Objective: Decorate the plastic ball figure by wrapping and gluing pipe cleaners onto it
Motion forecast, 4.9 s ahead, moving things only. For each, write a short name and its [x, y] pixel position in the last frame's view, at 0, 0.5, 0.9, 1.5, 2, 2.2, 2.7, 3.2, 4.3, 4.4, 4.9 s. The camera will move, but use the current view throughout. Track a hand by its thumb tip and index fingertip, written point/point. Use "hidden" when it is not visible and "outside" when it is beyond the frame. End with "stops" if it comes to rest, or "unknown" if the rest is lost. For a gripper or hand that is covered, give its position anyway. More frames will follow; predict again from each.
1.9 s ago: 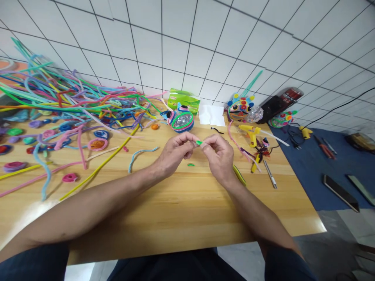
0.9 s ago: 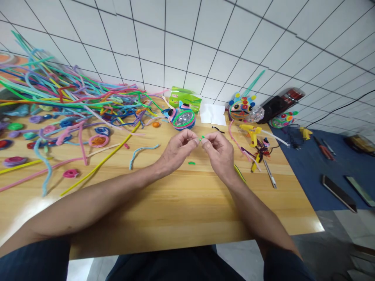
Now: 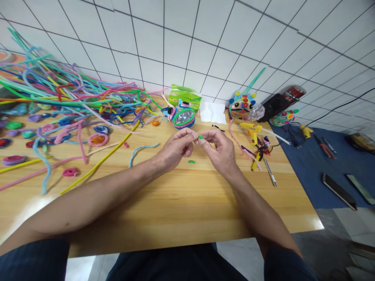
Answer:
short green pipe cleaner piece: [200, 137] [202, 139] [202, 140] [201, 136] [201, 138] [200, 137] [200, 138] [199, 138] [204, 131] [201, 132] [198, 132]
plastic ball figure with pink-ringed eyes and blue ears: [183, 118] [183, 118] [183, 118] [183, 118] [183, 118] [183, 118] [183, 118] [183, 118] [188, 122] [190, 125] [194, 129]
left hand: [201, 135]/[194, 139] [205, 139]/[197, 145] [198, 137]/[197, 145] [200, 137]/[195, 143] [208, 138]/[194, 142] [207, 138]/[194, 140] [205, 140]/[195, 139] [202, 140]/[195, 140] [191, 135]/[182, 115] [191, 137]/[185, 115] [197, 142]/[190, 118]
right hand: [199, 140]/[201, 135] [201, 133]/[205, 140] [201, 135]/[205, 141] [200, 134]/[204, 141] [199, 139]/[202, 140] [199, 139]/[201, 140] [199, 142]/[200, 140] [199, 141]/[199, 139] [206, 131]/[206, 134] [204, 132]/[204, 135] [200, 132]/[200, 135]

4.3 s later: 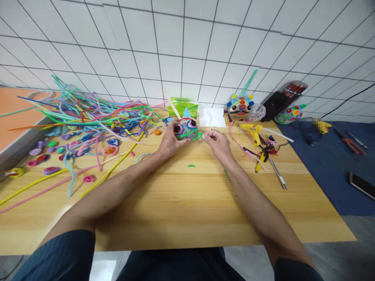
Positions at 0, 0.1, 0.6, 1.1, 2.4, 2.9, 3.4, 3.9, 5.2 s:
short green pipe cleaner piece: [200, 136] [197, 137] [194, 137] stops
plastic ball figure with pink-ringed eyes and blue ears: [186, 129] [188, 131] [191, 135] stops
left hand: [190, 140]/[180, 123] [191, 143]/[183, 123] [196, 147]/[187, 125] [193, 144]/[188, 126] [192, 145]/[188, 125] [193, 146]/[189, 125] [192, 145]/[188, 126] stops
right hand: [202, 136]/[203, 138] [200, 137]/[201, 140] [196, 137]/[198, 140] [196, 138]/[196, 141] [199, 139]/[193, 138] stops

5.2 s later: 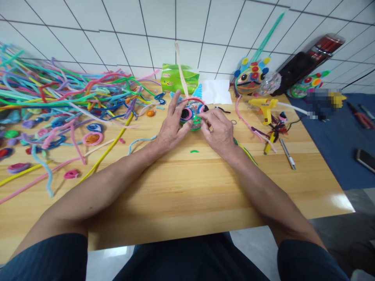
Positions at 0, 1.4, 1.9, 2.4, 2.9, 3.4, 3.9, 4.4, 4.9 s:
short green pipe cleaner piece: [196, 119] [195, 120] [194, 119] [195, 119] [196, 121] [194, 141] stops
yellow hot glue gun: [265, 105] [265, 105] [265, 105] [265, 105] [265, 105] [265, 105] [265, 105] [253, 105] [236, 105]
left hand: [192, 124]/[190, 101] [193, 125]/[189, 102] [194, 125]/[189, 102] [195, 126]/[189, 102] [196, 128]/[189, 102] stops
right hand: [204, 120]/[194, 117] [202, 121]/[193, 118] [201, 121]/[193, 117] [200, 121]/[197, 120] [202, 122]/[199, 125] [214, 137]/[214, 141] [269, 130]/[273, 128] unknown

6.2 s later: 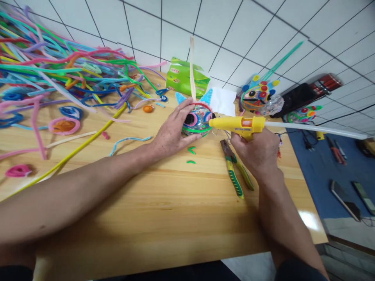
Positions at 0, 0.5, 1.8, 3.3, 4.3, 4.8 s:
yellow hot glue gun: [241, 125] [241, 125] [241, 126] [241, 127] [342, 89] [286, 126]
right hand: [235, 134]/[238, 135] [234, 135]/[238, 136] [235, 135]/[239, 137] [236, 136]/[240, 139] [296, 109]/[281, 117] [270, 131]/[270, 135]

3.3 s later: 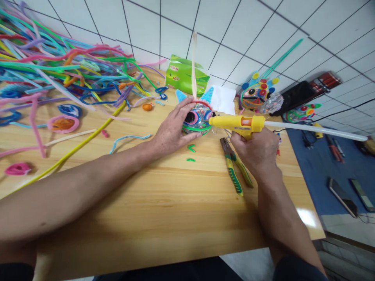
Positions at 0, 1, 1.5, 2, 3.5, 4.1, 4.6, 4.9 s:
short green pipe cleaner piece: [191, 148] [191, 148] [191, 148] [191, 148] [204, 129] [202, 126] stops
yellow hot glue gun: [241, 124] [327, 88] [281, 124] [271, 125] stops
right hand: [236, 134]/[239, 137] [295, 107]/[281, 115] [270, 129]/[270, 133] unknown

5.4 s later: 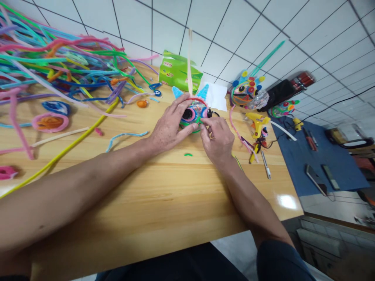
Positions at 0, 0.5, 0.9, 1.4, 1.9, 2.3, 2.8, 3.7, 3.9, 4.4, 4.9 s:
left hand: [198, 128]/[197, 102] [197, 128]/[197, 102] [197, 129]/[196, 102] [195, 128]/[194, 101] [196, 132]/[193, 102] [196, 131]/[193, 102] [196, 131]/[194, 102] [197, 124]/[192, 103] [195, 122]/[190, 102] [195, 119]/[187, 101] [197, 122]/[189, 102]
right hand: [202, 124]/[196, 121] [202, 125]/[195, 120] [200, 127]/[195, 120] [208, 125]/[207, 126] [202, 125]/[197, 123] [203, 125]/[197, 123] [202, 126]/[195, 120] [200, 126]/[193, 120] [200, 126]/[192, 120] [197, 128]/[199, 123] [202, 126]/[203, 125]

